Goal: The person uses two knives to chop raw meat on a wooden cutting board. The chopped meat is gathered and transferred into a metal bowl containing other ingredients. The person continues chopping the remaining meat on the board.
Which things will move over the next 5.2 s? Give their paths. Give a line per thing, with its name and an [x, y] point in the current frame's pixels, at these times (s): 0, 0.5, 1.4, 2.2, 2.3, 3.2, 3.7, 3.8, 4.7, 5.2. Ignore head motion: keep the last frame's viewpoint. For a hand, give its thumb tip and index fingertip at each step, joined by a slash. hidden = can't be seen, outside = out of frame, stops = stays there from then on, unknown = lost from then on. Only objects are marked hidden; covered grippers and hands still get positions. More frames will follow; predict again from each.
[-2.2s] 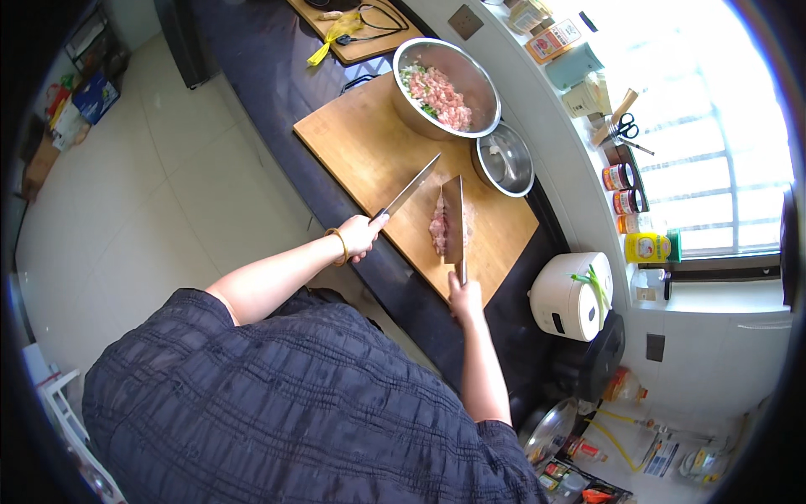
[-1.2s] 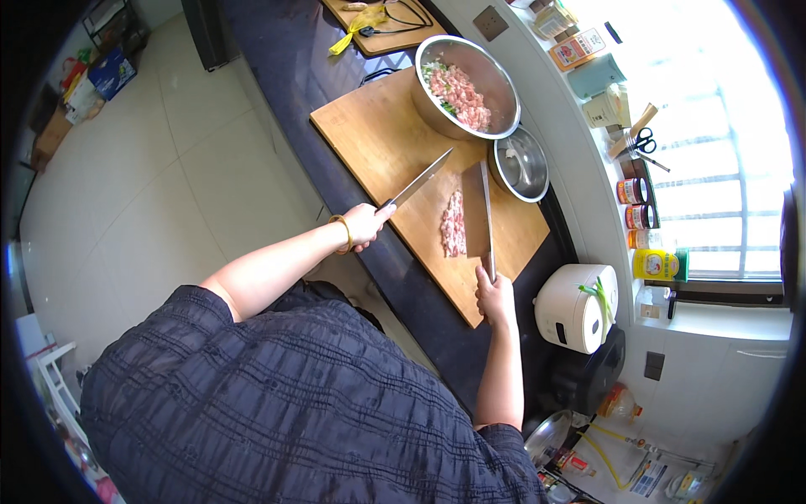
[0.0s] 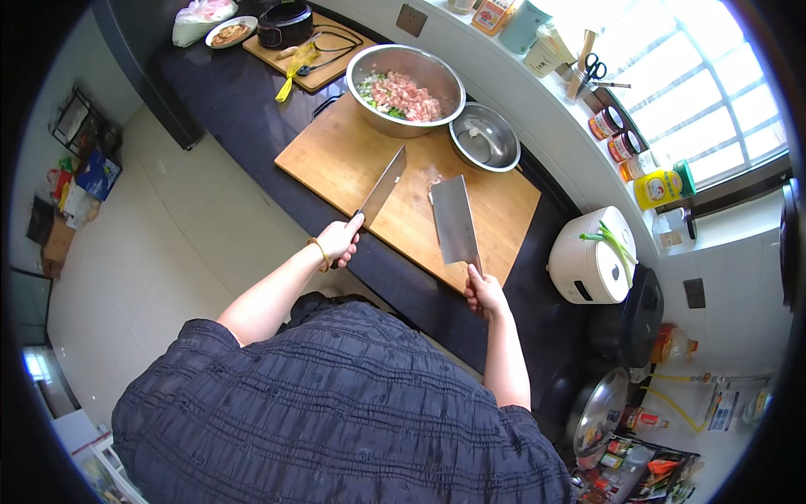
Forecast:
broad steel cleaver: [455, 224] [475, 192] [460, 215] [475, 197] [468, 217] [463, 205] [458, 205] [454, 218] [474, 229] [459, 251]
pointed kitchen knife: [380, 189] [381, 189] [381, 190] [381, 189] [384, 189] [382, 188] [388, 190] [391, 190] [398, 178] [411, 176]
pile of chopped raw meat: [437, 199] [446, 214] [446, 214] [446, 214] [446, 214] [446, 214] [446, 214] [446, 214] [446, 214] [448, 207]
left hand: [362, 215]/[354, 240] [362, 214]/[354, 239] [364, 215]/[355, 239] [364, 213]/[354, 239] [366, 213]/[356, 240] [364, 213]/[354, 240] [373, 215]/[363, 242] [375, 215]/[364, 243] [379, 199]/[367, 226] [388, 197]/[372, 216]
right hand: [471, 265]/[470, 286] [483, 254]/[485, 268] [470, 260]/[478, 274] [484, 248]/[491, 265] [482, 252]/[488, 266] [473, 252]/[484, 264] [477, 250]/[488, 268] [473, 259]/[483, 272] [471, 278]/[463, 292] [447, 285]/[427, 295]

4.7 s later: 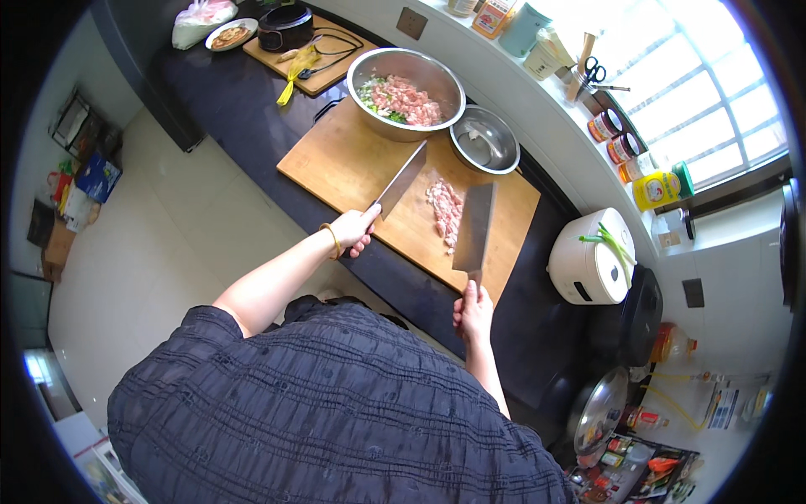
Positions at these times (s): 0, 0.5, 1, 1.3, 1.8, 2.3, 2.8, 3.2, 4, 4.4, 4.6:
broad steel cleaver: [475, 232] [460, 253] [454, 208] [468, 194] [470, 188] [469, 205] [475, 204] [456, 208] [468, 188] [453, 207] [464, 195]
pointed kitchen knife: [399, 183] [413, 180] [396, 190] [393, 188] [392, 189] [392, 189] [395, 190] [392, 193] [381, 193] stops
left hand: [381, 204]/[370, 230] [390, 201]/[374, 220] [370, 209]/[355, 230] [369, 210]/[354, 231] [367, 214]/[355, 237] [373, 216]/[363, 241] [376, 219]/[366, 244] [375, 224]/[365, 249] [367, 224]/[359, 250] stops
right hand: [472, 281]/[464, 294] [448, 287]/[429, 297] [441, 252]/[447, 264] [468, 239]/[474, 248] [471, 244]/[477, 253] [475, 249]/[484, 258] [479, 252]/[483, 257] [469, 249]/[477, 259] [470, 237]/[479, 246] [464, 247]/[473, 261] [463, 248]/[471, 257]

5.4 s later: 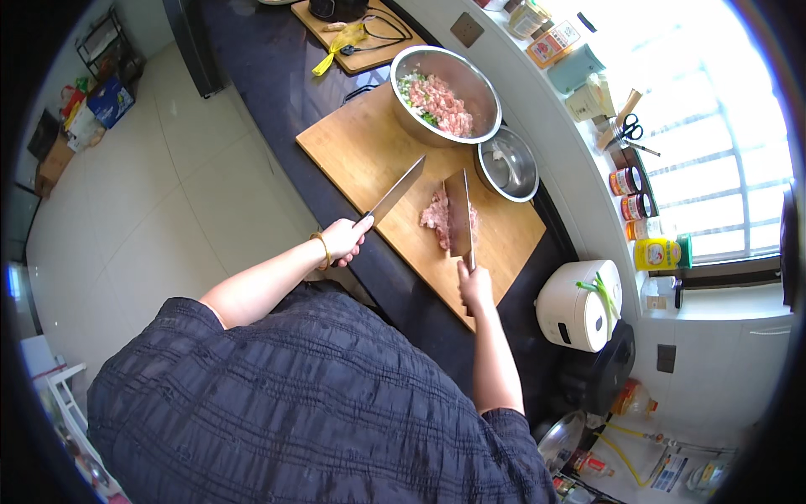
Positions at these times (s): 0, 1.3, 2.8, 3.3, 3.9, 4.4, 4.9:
broad steel cleaver: [460, 218] [457, 226] [463, 210] [448, 226] [448, 229] [459, 223] [457, 238]
right hand: [460, 260]/[464, 275] [459, 271]/[465, 283] [458, 266]/[462, 276] [453, 269]/[459, 277] [453, 277]/[458, 282] [465, 279]/[466, 285] [459, 297]/[466, 298]

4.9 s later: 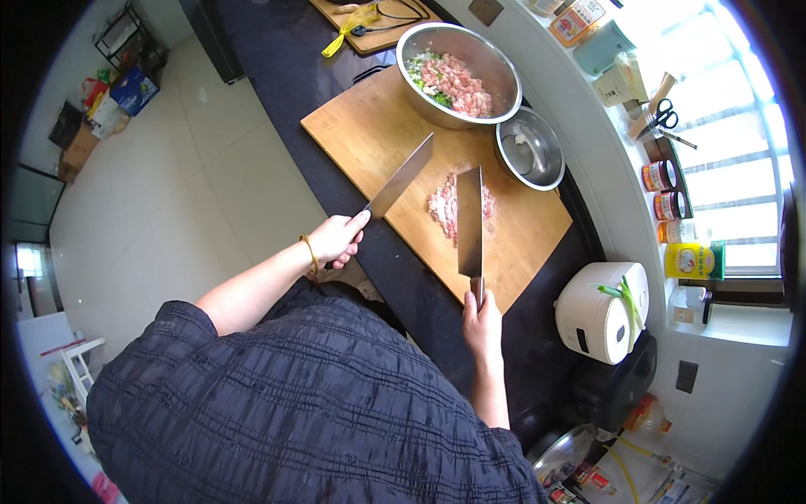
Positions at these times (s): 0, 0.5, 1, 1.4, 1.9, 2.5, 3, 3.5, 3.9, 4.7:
broad steel cleaver: [470, 228] [459, 236] [462, 207] [464, 211] [438, 239] [486, 223] [474, 210] [485, 195] [465, 214] [489, 209]
pointed kitchen knife: [399, 178] [399, 182] [399, 185] [399, 173] [396, 168] [399, 165] [405, 167] [409, 166] [415, 165] [418, 166]
left hand: [367, 212]/[355, 239] [371, 216]/[362, 243] [372, 219]/[363, 247] [372, 204]/[361, 232] [367, 195]/[353, 221] [369, 192]/[354, 217] [376, 192]/[360, 216] [380, 188]/[364, 212] [386, 187]/[369, 212] [388, 187]/[369, 210]
right hand: [467, 293]/[476, 295] [463, 288]/[473, 293] [467, 258]/[478, 266] [472, 265]/[480, 274] [464, 292]/[480, 297] [490, 269]/[487, 289] [469, 260]/[475, 272] [461, 250]/[472, 258] [448, 266]/[459, 275] [471, 261]/[473, 274]

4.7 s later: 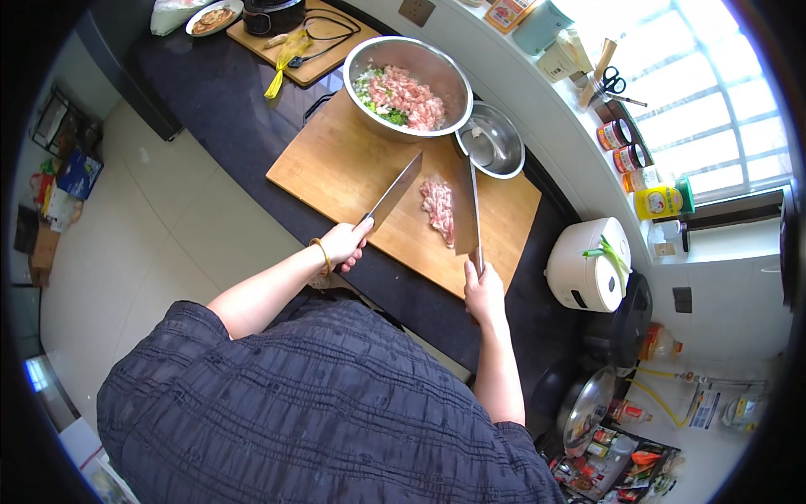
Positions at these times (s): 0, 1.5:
broad steel cleaver: [469, 212] [506, 256]
right hand: [465, 264]/[469, 274] [506, 294]/[492, 307]

